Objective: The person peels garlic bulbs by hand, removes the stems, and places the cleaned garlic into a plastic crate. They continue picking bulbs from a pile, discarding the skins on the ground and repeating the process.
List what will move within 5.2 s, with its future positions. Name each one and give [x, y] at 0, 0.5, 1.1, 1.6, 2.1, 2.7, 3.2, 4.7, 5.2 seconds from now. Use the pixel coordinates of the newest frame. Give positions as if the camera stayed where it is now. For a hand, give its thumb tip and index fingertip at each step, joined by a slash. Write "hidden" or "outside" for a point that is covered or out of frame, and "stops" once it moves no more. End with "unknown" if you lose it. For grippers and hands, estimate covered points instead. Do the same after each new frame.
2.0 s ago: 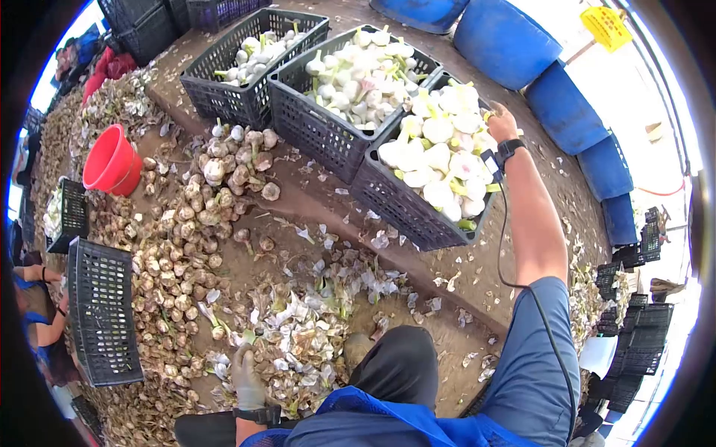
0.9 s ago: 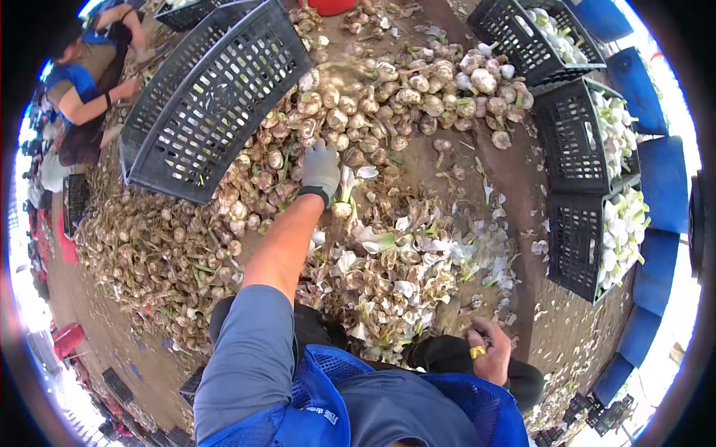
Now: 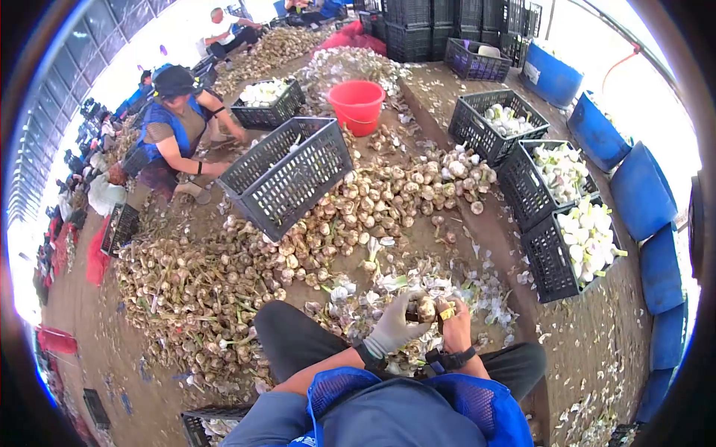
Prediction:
garlic bulb: [425, 307] [419, 320] [411, 320] [410, 324] [413, 322] [410, 325] [402, 331] stops
small yellow-handled knife: [446, 313] [445, 322] [437, 330] [435, 333] [436, 327] [435, 330] hidden hidden [448, 330]
left hand: [429, 324]/[422, 292] [424, 338]/[415, 306] [406, 324]/[409, 307] [400, 322]/[411, 312] [410, 321]/[419, 313] [409, 329]/[415, 310] [398, 336]/[407, 315] [409, 342]/[410, 327] [410, 346]/[410, 326]
right hand: [439, 303]/[438, 300] [437, 313]/[436, 308] [428, 323]/[422, 312] [431, 327]/[429, 319] [435, 320]/[436, 316] [426, 321]/[422, 320] [447, 324]/[447, 302] [438, 327]/[444, 306] [449, 314]/[447, 304]

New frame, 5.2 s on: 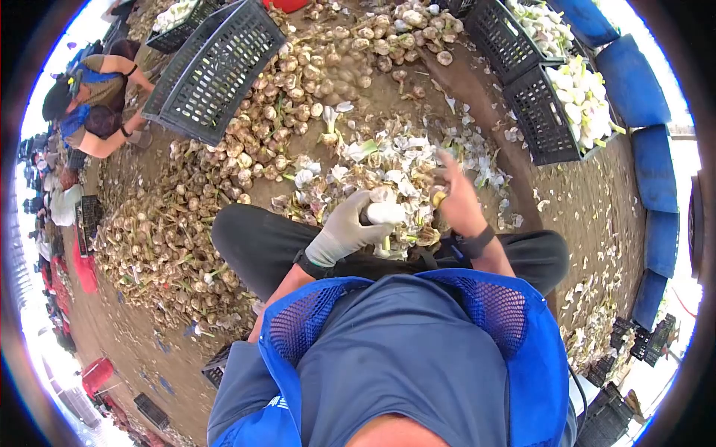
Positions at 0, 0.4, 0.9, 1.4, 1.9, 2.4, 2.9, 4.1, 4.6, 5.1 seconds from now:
garlic bulb: [384, 209] [399, 213] [411, 186] [458, 175] hidden hidden hidden hidden hidden hidden
garlic bulb: hidden hidden hidden hidden hidden hidden hidden [368, 198] [356, 202] [349, 201]
small yellow-handled knife: [437, 198] [419, 207] [447, 210] [477, 212] [538, 177] [580, 150] [454, 194] [406, 192] [395, 197] [393, 212]
left hand: [391, 226]/[386, 198] [406, 228]/[407, 195] [416, 198]/[409, 172] [456, 178]/[449, 162] [417, 191]/[414, 168] [342, 140]/[328, 137] [301, 108]/[296, 108] [372, 224]/[349, 178] [362, 228]/[338, 186] [343, 222]/[349, 185]
right hand: [435, 176]/[430, 164] [411, 202]/[412, 199] [469, 193]/[469, 153] [464, 202]/[472, 161] [598, 143]/[605, 133] [574, 131]/[581, 119] [450, 189]/[444, 172] [388, 181]/[386, 178] [383, 187]/[380, 187] [374, 201]/[369, 190]

